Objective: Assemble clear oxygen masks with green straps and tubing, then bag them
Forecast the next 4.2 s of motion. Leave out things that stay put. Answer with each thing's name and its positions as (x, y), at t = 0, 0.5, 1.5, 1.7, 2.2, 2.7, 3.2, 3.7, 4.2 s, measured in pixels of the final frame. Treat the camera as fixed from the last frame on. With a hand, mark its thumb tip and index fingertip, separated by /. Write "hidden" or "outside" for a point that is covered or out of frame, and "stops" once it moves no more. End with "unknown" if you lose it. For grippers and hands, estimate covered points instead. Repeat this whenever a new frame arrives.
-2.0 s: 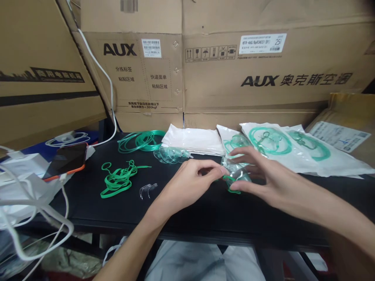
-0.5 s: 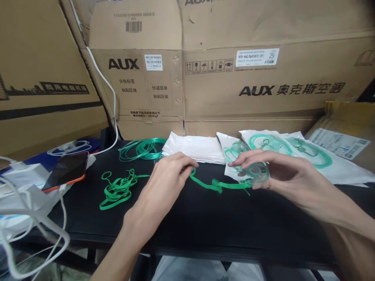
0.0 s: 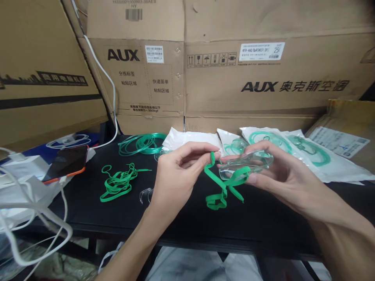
clear oxygen mask: (246, 163) (245, 167) (249, 174) (249, 183) (246, 184) (245, 192) (247, 198) (239, 189) (227, 177)
green elastic strap: (223, 190) (222, 186) (220, 191) (221, 196) (225, 200) (225, 209) (247, 207) (242, 206) (222, 188)
left hand: (216, 157)/(219, 152) (218, 159)/(221, 155) (220, 167)/(235, 171) (224, 171)/(240, 174) (228, 172)/(233, 167) (228, 173)/(233, 177) (225, 173)/(232, 183) (230, 181)/(237, 173) (221, 168)/(229, 171)
right hand: (244, 178)/(242, 159) (240, 184)/(243, 162) (259, 150)/(243, 157) (242, 164)/(233, 159) (239, 172)/(240, 170) (235, 175)/(236, 175) (261, 151)/(261, 156) (249, 155)/(251, 161) (243, 150)/(228, 150)

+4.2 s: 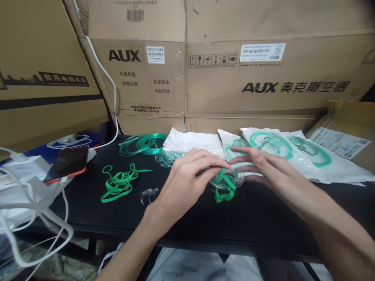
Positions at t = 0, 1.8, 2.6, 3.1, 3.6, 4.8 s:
clear oxygen mask: (229, 178) (240, 164) hidden hidden hidden (261, 216)
green elastic strap: (224, 188) (232, 172) hidden hidden hidden (234, 211)
coil of green tubing: (139, 145) (128, 94) (221, 209) (220, 213) (219, 214) (225, 204)
left hand: (222, 168)/(231, 171) (125, 89)/(120, 93) (205, 188)/(210, 190) (203, 182)/(206, 175) (209, 184)/(203, 182) (210, 206)/(212, 211)

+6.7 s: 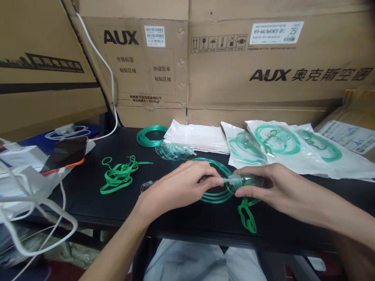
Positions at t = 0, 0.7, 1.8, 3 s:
green elastic strap: (247, 215) (236, 214) (235, 204) (243, 208)
left hand: (223, 179)/(224, 186) (216, 172)/(217, 174) (217, 171)/(222, 179) (222, 168)/(226, 173)
right hand: (234, 191)/(231, 178) (226, 178)/(230, 189) (231, 179)/(236, 185) (239, 175)/(258, 189)

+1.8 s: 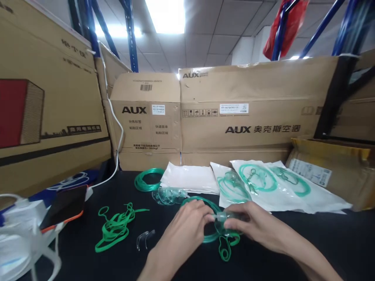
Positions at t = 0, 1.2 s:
right hand: (220, 218)/(226, 224) (223, 213)/(242, 226)

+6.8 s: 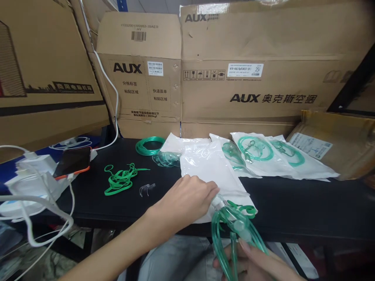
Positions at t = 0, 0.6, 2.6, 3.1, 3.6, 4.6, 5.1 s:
clear oxygen mask: (234, 218) (229, 203) hidden (209, 170) (204, 176) (213, 172) (248, 145)
green elastic strap: (245, 210) (225, 210) hidden hidden hidden hidden hidden
coil of green tubing: (239, 244) (240, 245) hidden (217, 196) (214, 199) (220, 197) (247, 159)
white and clear packaging bag: (211, 174) (214, 176) hidden (221, 192) (218, 198) (228, 203) (252, 163)
left hand: (212, 190)/(208, 199) (214, 186)/(222, 182) unknown
right hand: (235, 231)/(214, 258) (230, 213)/(217, 272) unknown

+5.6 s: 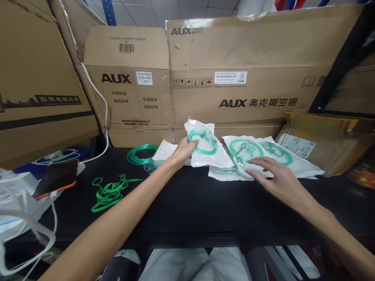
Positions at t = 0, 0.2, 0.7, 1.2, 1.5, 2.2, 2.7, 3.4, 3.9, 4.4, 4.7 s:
clear oxygen mask: (204, 137) (206, 141) (217, 145) hidden hidden hidden hidden hidden hidden hidden hidden
coil of green tubing: (203, 142) (203, 146) (214, 148) (222, 151) stops
white and clear packaging bag: (207, 146) (208, 150) (219, 153) (225, 154) stops
clear oxygen mask: hidden hidden hidden hidden hidden (165, 168) (178, 173) (191, 181) (192, 203) (195, 202) (200, 194)
clear oxygen mask: (152, 166) hidden hidden hidden hidden (157, 168) (169, 174) stops
small metal nose clip: (138, 201) (138, 201) (138, 201) (138, 201) (138, 201) (138, 201) hidden hidden hidden (171, 199) (176, 195)
left hand: (200, 139)/(200, 141) (202, 141)/(200, 144) (211, 142)/(208, 143) (220, 147)/(214, 143) (218, 145)/(209, 139) (154, 163)/(158, 158) (170, 171)/(173, 164) (166, 174)/(168, 163) (153, 193)/(153, 200) (165, 206)/(170, 206) (177, 192)/(179, 198)

